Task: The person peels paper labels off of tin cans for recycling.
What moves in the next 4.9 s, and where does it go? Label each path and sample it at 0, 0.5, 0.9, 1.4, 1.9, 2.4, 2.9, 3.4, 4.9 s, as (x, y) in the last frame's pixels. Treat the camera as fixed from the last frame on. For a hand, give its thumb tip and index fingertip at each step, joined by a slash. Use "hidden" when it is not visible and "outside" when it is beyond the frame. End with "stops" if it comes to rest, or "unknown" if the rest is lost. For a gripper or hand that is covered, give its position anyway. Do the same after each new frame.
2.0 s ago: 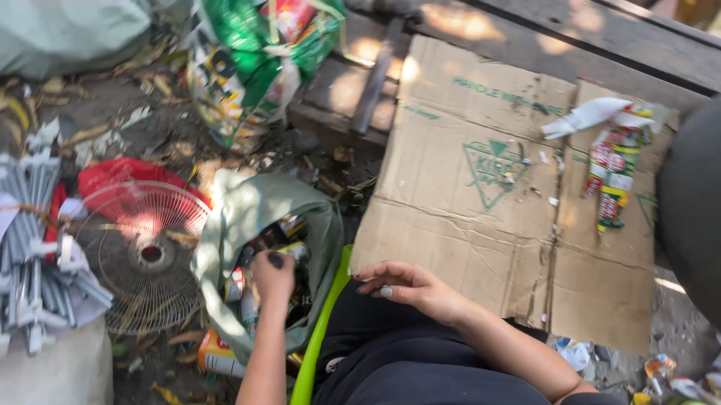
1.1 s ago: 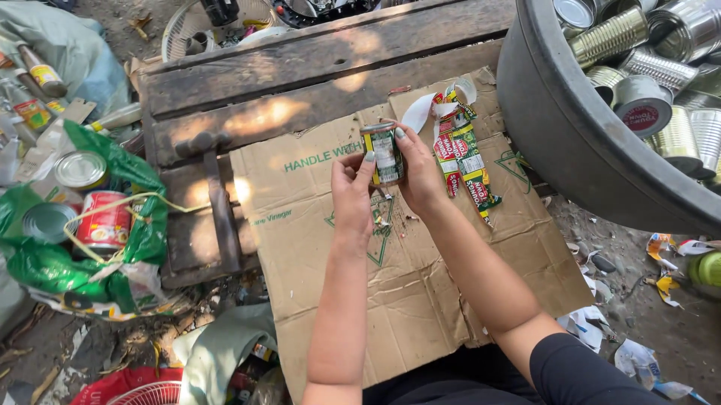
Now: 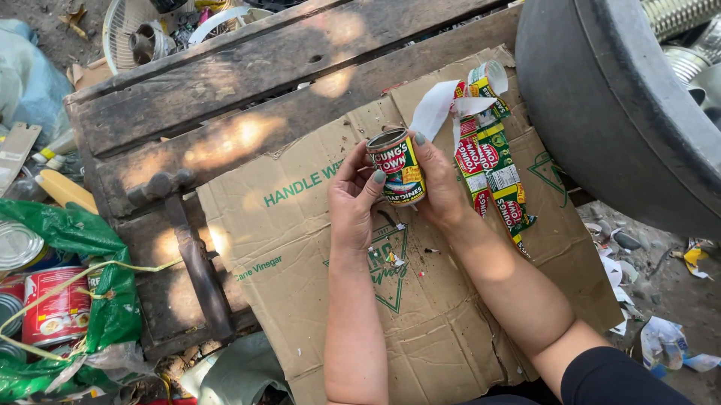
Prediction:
left hand: (387, 172)/(366, 141) (411, 187)/(382, 150) (418, 185)/(387, 150) (412, 181)/(383, 152) (420, 187)/(382, 154) (418, 183)/(381, 155) (420, 184)/(381, 149) (421, 184)/(380, 152) (431, 189)/(391, 154)
right hand: (418, 139)/(395, 133) (415, 143)/(402, 141) (419, 149)/(410, 143) (426, 148)/(412, 142) (417, 170)/(405, 147) (424, 169)/(411, 144) (421, 165)/(410, 144) (421, 159)/(422, 162) (438, 159)/(434, 168)

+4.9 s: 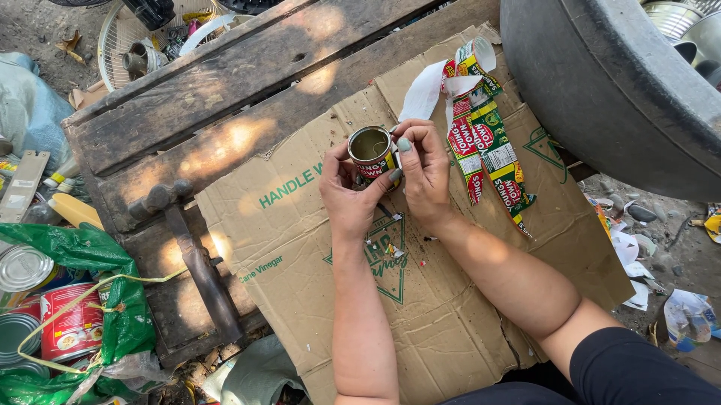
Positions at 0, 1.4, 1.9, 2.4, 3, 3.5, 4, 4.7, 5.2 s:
small tin can with green, red and yellow paper label: (373, 159) (369, 157) (369, 159) (371, 158) (370, 157) (365, 158) (363, 160) (359, 162) (357, 159)
left hand: (405, 172)/(361, 141) (392, 168)/(353, 133) (383, 166)/(350, 127) (391, 171)/(351, 127) (384, 167)/(345, 125) (401, 177)/(339, 122) (396, 182)/(338, 125) (374, 171)/(333, 124) (372, 169)/(338, 126)
right hand: (404, 141)/(402, 150) (386, 143)/(391, 150) (386, 142)/(392, 151) (389, 142)/(394, 152) (387, 142)/(395, 153) (386, 144)/(394, 154) (384, 145)/(392, 156) (376, 153)/(384, 161) (373, 151)/(381, 159)

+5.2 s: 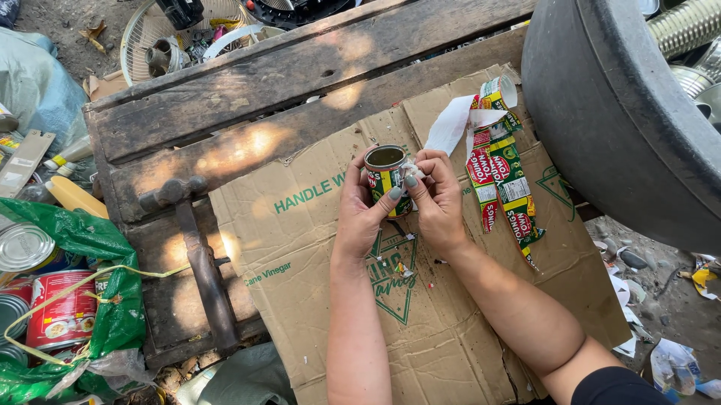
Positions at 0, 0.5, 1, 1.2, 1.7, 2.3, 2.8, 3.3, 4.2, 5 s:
left hand: (402, 191)/(374, 147) (397, 187)/(377, 154) (395, 183)/(381, 157) (388, 180)/(381, 155) (394, 178)/(382, 153) (376, 172)/(374, 152) (393, 178)/(384, 154) (399, 188)/(380, 158) (400, 187)/(387, 162) (405, 186)/(383, 153)
right hand: (406, 175)/(411, 183) (409, 173)/(413, 182) (410, 171)/(415, 177) (413, 170)/(414, 177) (414, 169)/(415, 172) (418, 167)/(420, 172) (406, 174)/(422, 155) (405, 178)/(416, 163) (419, 177)/(422, 166) (414, 169)/(415, 170)

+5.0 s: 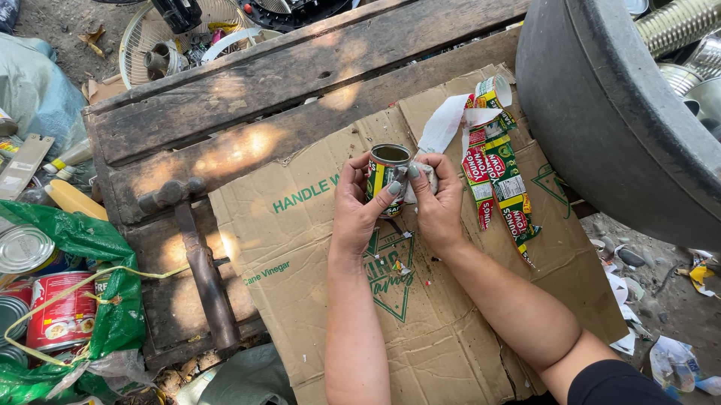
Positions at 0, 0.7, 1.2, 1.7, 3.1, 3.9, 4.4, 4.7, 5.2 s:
left hand: (400, 185)/(378, 152) (391, 183)/(381, 160) (399, 190)/(383, 158) (400, 192)/(383, 159) (411, 190)/(396, 156) (393, 173)/(378, 148) (393, 178)/(385, 158) (397, 182)/(390, 160) (400, 187)/(391, 161)
right hand: (408, 168)/(410, 169) (407, 170)/(409, 173) (409, 173)/(415, 175) (409, 176)/(418, 181) (428, 174)/(430, 178) (400, 178)/(405, 170) (405, 175)/(416, 161) (412, 169)/(411, 169) (421, 164)/(415, 171)

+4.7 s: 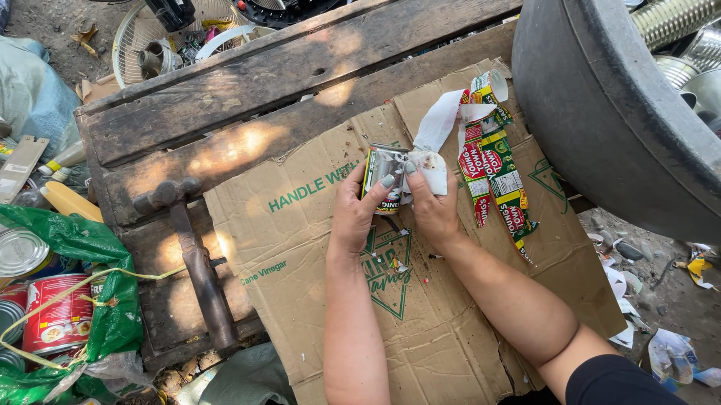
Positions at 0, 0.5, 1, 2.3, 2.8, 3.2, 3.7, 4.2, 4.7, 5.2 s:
left hand: (391, 179)/(384, 157) (395, 185)/(385, 158) (390, 179)/(385, 161) (391, 188)/(383, 157) (406, 190)/(384, 148) (408, 192)/(382, 144) (406, 190)/(381, 144) (391, 180)/(380, 150) (395, 186)/(389, 156) (391, 182)/(386, 158)
right hand: (406, 166)/(406, 166) (415, 161)/(409, 168) (415, 161)/(407, 167) (404, 172)/(409, 166) (425, 160)/(418, 141) (425, 166)/(413, 134) (421, 170)/(418, 137) (410, 164)/(419, 162) (419, 161)/(423, 169) (417, 164)/(423, 167)

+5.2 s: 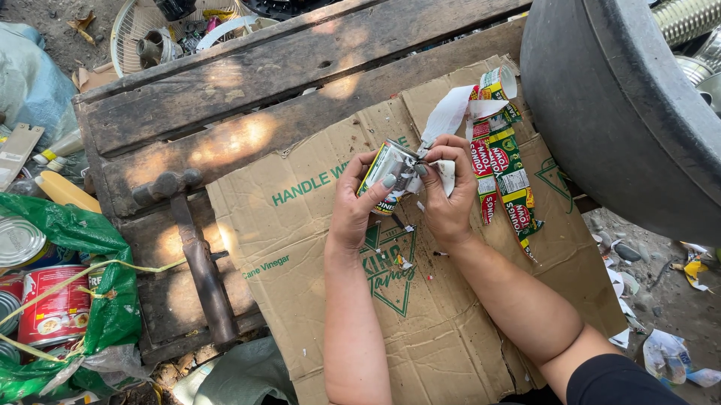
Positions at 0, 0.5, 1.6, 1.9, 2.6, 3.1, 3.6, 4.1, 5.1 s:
left hand: (392, 180)/(387, 155) (396, 180)/(389, 154) (382, 177)/(386, 159) (382, 177)/(387, 160) (385, 175)/(388, 153) (404, 183)/(393, 167) (398, 176)/(391, 161) (403, 175)/(389, 148) (409, 178)/(397, 157)

